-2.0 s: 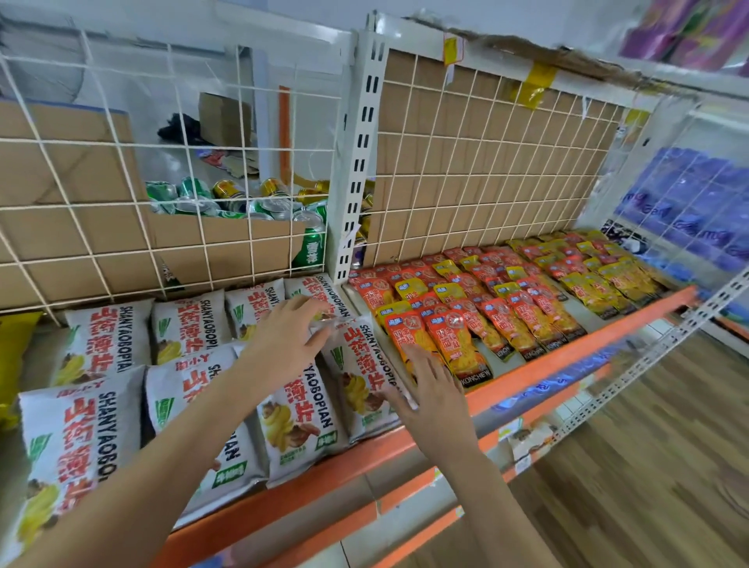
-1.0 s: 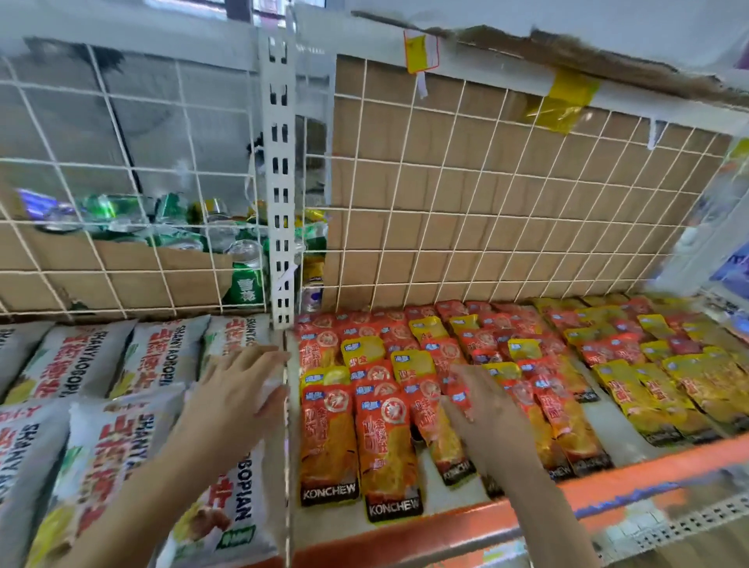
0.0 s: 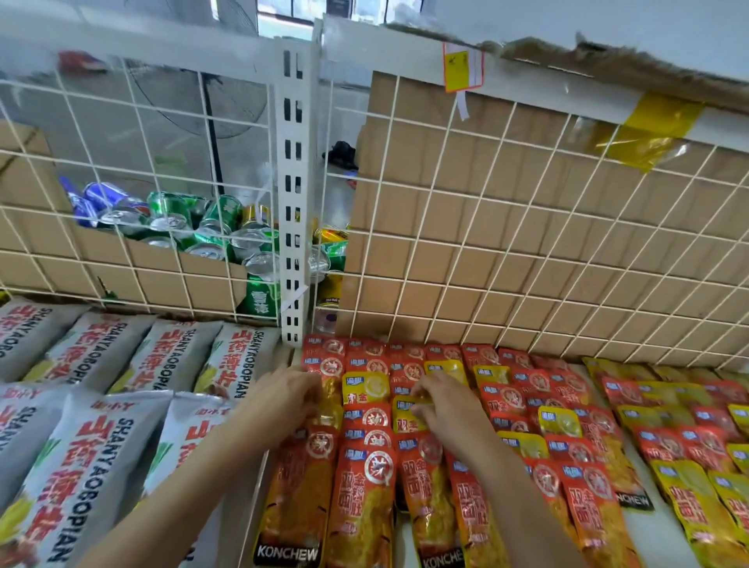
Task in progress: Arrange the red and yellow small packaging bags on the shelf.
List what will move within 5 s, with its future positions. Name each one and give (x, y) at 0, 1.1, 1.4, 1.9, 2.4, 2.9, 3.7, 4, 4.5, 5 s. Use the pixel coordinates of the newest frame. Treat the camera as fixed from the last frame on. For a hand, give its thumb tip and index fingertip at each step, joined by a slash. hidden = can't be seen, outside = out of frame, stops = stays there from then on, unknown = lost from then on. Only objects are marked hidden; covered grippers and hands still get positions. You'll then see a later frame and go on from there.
yellow Konchew snack packet: (324, 412) (329, 366) (317, 398) (342, 461) (462, 487) (616, 496) (722, 513) outside outside (741, 540)
yellow Konchew snack packet: (408, 415) (434, 378) (473, 428) (566, 558) (689, 567) outside outside outside outside outside
left hand: (329, 397)/(329, 388) (317, 318)/(323, 328) (321, 332)/(323, 342) (355, 383)/(357, 396) (460, 409)/(475, 418) (579, 417)/(603, 432) (679, 434)/(697, 446) (700, 445)/(721, 459) (692, 460)/(712, 468) (678, 448)/(689, 454)
right hand: (406, 400)/(407, 388) (466, 341)/(461, 342) (499, 370)/(493, 364) (591, 477)/(586, 481) (703, 489)/(690, 482) outside outside outside (734, 465)/(725, 459) (737, 472)/(717, 456)

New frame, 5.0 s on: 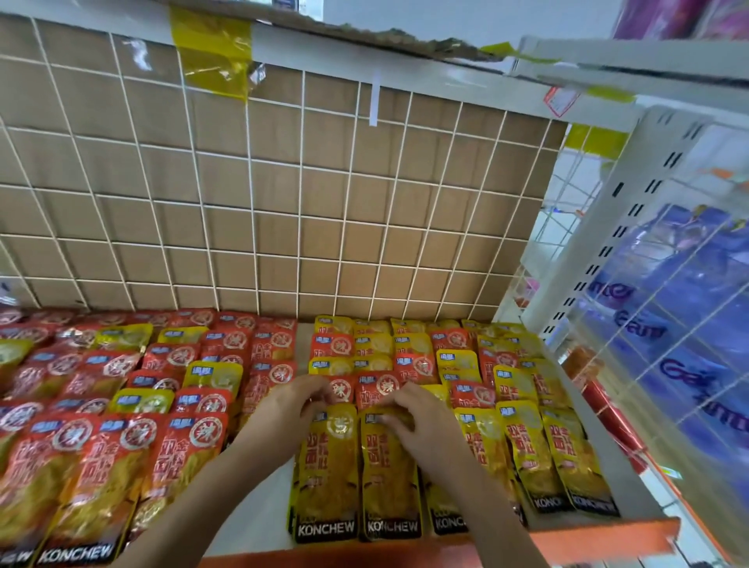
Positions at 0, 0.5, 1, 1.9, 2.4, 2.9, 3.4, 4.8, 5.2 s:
red Konchew snack packet: (339, 390) (339, 390) (338, 391) (337, 365) (321, 345) (206, 420) (111, 461) (166, 474) (166, 474)
red Konchew snack packet: (377, 389) (377, 389) (378, 391) (395, 355) (405, 361) (348, 404) (250, 463) (246, 478) (246, 478)
left hand: (324, 391)/(334, 396) (331, 368)/(337, 359) (347, 391)/(338, 369) (352, 328)/(356, 330) (326, 296)/(335, 296) (206, 352)/(216, 352) (111, 384)/(115, 377) (150, 385)/(163, 371) (168, 390)/(165, 386)
right hand: (377, 410)/(373, 397) (388, 377)/(388, 361) (379, 375)/(384, 365) (421, 318)/(419, 316) (435, 319)/(430, 321) (373, 351)/(371, 357) (271, 396)/(268, 399) (224, 380)/(230, 357) (219, 371)/(234, 353)

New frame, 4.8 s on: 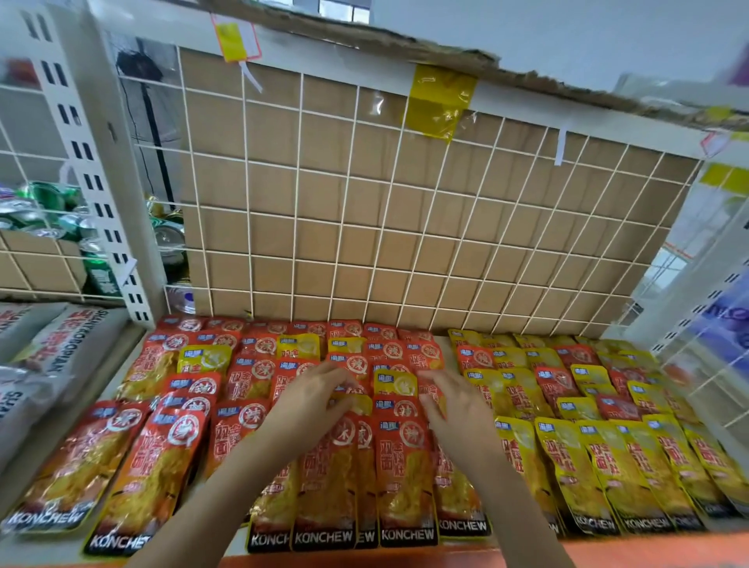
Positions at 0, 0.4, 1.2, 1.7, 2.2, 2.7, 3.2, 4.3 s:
yellow Konchew snack packet: (352, 405) (356, 405) (351, 374) (362, 342) (419, 394) (515, 433) (512, 459) (506, 479)
yellow Konchew snack packet: (394, 384) (394, 381) (402, 358) (447, 335) (558, 413) (630, 452) (601, 476) (575, 472)
left hand: (361, 390)/(362, 378) (365, 395)/(362, 391) (358, 332)/(365, 336) (358, 290)/(368, 291) (419, 338)/(432, 337) (515, 375)/(530, 376) (521, 403)/(539, 397) (570, 377)/(563, 361)
right hand: (420, 388)/(416, 367) (398, 379)/(400, 362) (421, 321)/(419, 321) (476, 298)/(478, 301) (583, 368)/(589, 368) (660, 407)/(666, 407) (615, 423)/(624, 422) (637, 401)/(625, 382)

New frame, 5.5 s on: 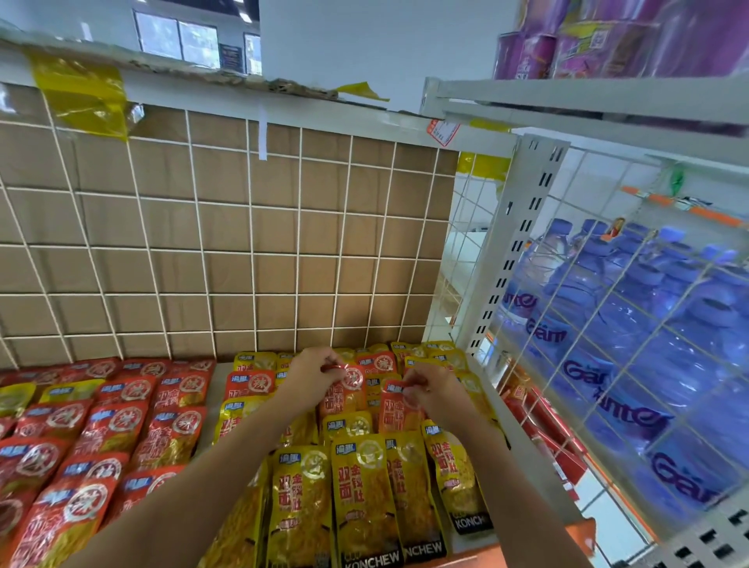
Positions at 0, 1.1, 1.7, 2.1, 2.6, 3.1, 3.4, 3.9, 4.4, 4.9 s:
red Konchew snack packet: (344, 392) (243, 413) outside outside outside outside stops
red Konchew snack packet: (399, 406) (385, 401) (255, 456) (29, 497) outside outside outside stops
left hand: (344, 370)/(342, 367) (254, 346)/(255, 345) outside outside outside outside outside outside outside outside
right hand: (406, 392)/(404, 392) (409, 357)/(404, 360) (289, 393)/(279, 393) (100, 416)/(99, 413) (47, 461)/(33, 460) (51, 474)/(58, 465) (65, 467)/(75, 449) outside outside/(21, 372) outside/(11, 385)

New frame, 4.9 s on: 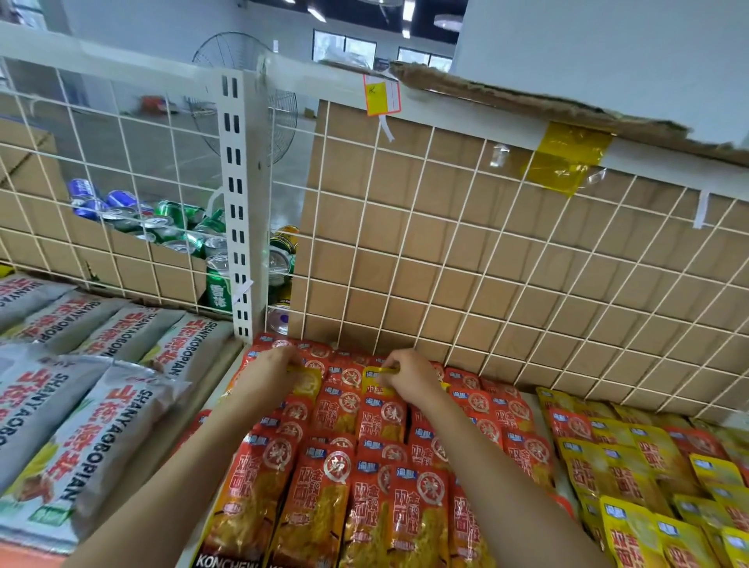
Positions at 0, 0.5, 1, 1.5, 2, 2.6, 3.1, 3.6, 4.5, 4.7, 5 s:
yellow Konchew snack packet: (303, 383) (296, 356) (298, 357) (375, 432) (523, 489) (733, 546) outside outside outside stops
yellow Konchew snack packet: (378, 382) (396, 357) (431, 362) (558, 499) outside outside outside outside outside stops
left hand: (300, 365)/(302, 359) (288, 316)/(294, 319) (281, 302)/(287, 310) (377, 365)/(383, 372) (520, 414)/(541, 423) (730, 469)/(717, 467) outside outside outside (728, 448)/(726, 449) (695, 437)/(685, 417)
right hand: (373, 374)/(381, 369) (407, 319)/(408, 324) (450, 317)/(452, 321) (576, 435)/(575, 438) outside outside outside outside outside outside outside/(748, 460)

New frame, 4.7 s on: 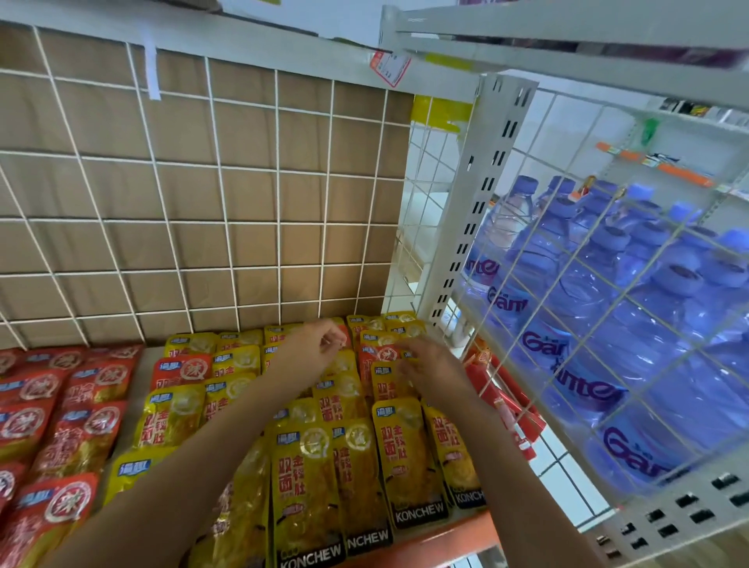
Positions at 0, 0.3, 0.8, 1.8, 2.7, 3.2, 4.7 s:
red Konchew snack packet: (335, 337) (335, 337) (335, 338) (321, 298) (65, 454) outside outside
red Konchew snack packet: (379, 356) (379, 356) (373, 350) (376, 309) (251, 396) outside outside
left hand: (340, 338)/(343, 338) (332, 335)/(335, 317) (327, 331)/(330, 327) (310, 259)/(314, 259) (79, 369)/(71, 371) outside outside
right hand: (396, 356)/(393, 337) (378, 348)/(381, 339) (376, 349)/(378, 342) (382, 278)/(377, 276) (297, 330)/(288, 332) (44, 387)/(15, 390) outside

